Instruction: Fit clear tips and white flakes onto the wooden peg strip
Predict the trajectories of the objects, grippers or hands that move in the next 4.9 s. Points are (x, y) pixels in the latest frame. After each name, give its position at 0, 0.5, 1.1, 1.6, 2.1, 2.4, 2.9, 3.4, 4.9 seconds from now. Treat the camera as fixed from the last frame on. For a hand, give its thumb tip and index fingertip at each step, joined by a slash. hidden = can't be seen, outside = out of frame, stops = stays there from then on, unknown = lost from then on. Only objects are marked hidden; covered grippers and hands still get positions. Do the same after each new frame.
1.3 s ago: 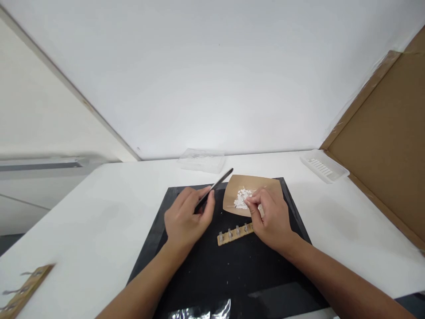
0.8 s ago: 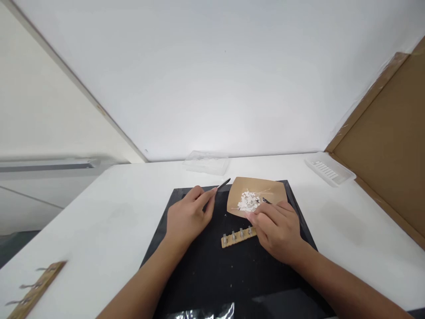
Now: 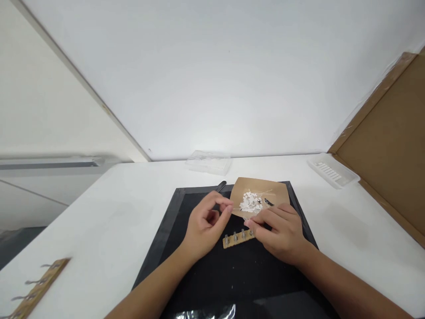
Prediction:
small clear nail tip: (246, 222) (247, 224) (248, 225) (248, 224) (248, 223) (248, 222) (259, 223) (258, 227) (253, 225)
left hand: (230, 205)/(234, 206) (245, 222)/(245, 220) (249, 227)/(248, 220) (249, 229)/(248, 223) (250, 227)/(246, 223) (250, 226)/(248, 223) (238, 208)/(238, 207) (236, 204)/(234, 205) (240, 212)/(238, 210)
right hand: (253, 219)/(254, 232) (255, 221)/(262, 241) (254, 225)/(261, 245) (248, 225)/(253, 221) (251, 222)/(250, 222) (249, 224)/(251, 220) (267, 219)/(266, 228) (266, 229)/(259, 233) (254, 232)/(254, 220)

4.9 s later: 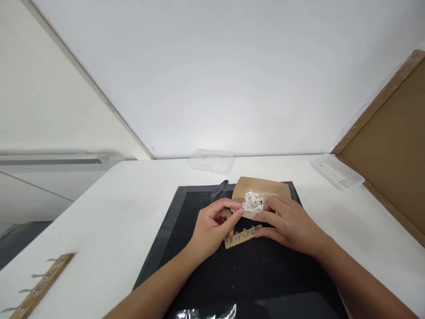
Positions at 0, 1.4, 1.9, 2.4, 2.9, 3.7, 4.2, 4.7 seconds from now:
left hand: (243, 211)/(241, 210) (250, 229)/(251, 226) (252, 235)/(254, 228) stops

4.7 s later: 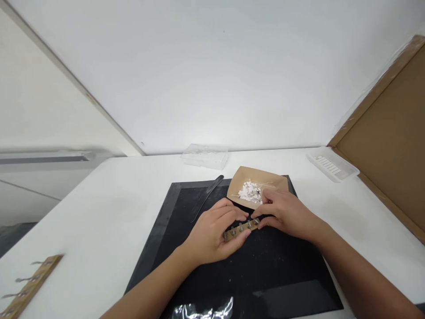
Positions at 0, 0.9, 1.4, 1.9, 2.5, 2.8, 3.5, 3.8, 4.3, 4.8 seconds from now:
left hand: (246, 230)/(249, 221) (246, 230)/(249, 222) (246, 229)/(247, 221) (245, 229)/(246, 221) (245, 227)/(245, 220) (246, 228)/(246, 220) (249, 234)/(251, 227) (249, 235)/(255, 226) (253, 238)/(252, 231) (253, 235)/(253, 229)
right hand: (257, 223)/(253, 218) (257, 225)/(254, 220) (257, 223)/(257, 224) (258, 223)/(262, 225) (259, 222)/(264, 227) (259, 222)/(264, 227) (260, 222)/(264, 227) (257, 218)/(260, 220) (257, 207)/(261, 211) (256, 208)/(261, 212)

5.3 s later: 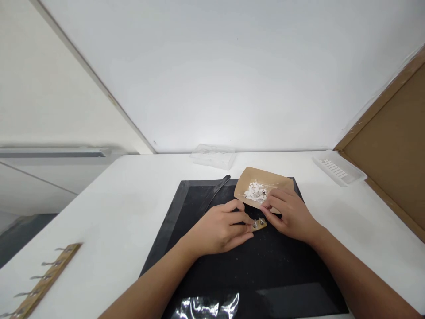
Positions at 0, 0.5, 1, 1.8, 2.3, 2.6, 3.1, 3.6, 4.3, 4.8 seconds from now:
left hand: (252, 234)/(254, 232) (251, 238)/(252, 233) (249, 230)/(259, 230) (243, 238)/(240, 235) (243, 238)/(241, 236) (243, 238)/(241, 236) (243, 239)/(241, 234) (235, 246)/(238, 235) (236, 235)/(226, 234) (235, 233)/(232, 226)
right hand: (264, 207)/(268, 212) (263, 208)/(267, 213) (263, 208)/(268, 214) (263, 208)/(266, 213) (263, 208)/(266, 212) (261, 210)/(265, 214) (260, 212)/(263, 216) (260, 213)/(263, 218) (263, 213)/(256, 205) (266, 213)/(257, 204)

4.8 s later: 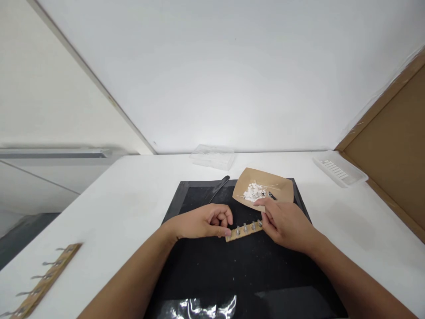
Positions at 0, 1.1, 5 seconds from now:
left hand: (233, 235)/(231, 227) (233, 236)/(230, 240) (222, 212)/(230, 216)
right hand: (265, 215)/(256, 205) (253, 235)/(247, 220) unknown

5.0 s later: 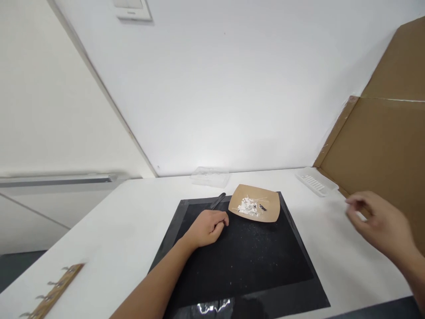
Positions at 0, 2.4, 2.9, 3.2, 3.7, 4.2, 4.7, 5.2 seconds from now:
wooden peg strip: (57, 291) (207, 235) (272, 242) (267, 245) stops
small clear plastic bag: hidden hidden hidden (296, 191) (268, 206) (255, 216) (260, 216) (256, 215)
left hand: (219, 223)/(226, 228) (193, 249)/(189, 244) (268, 248)/(266, 239) (262, 252)/(260, 244) (257, 228)/(258, 220) (257, 225)/(256, 226) stops

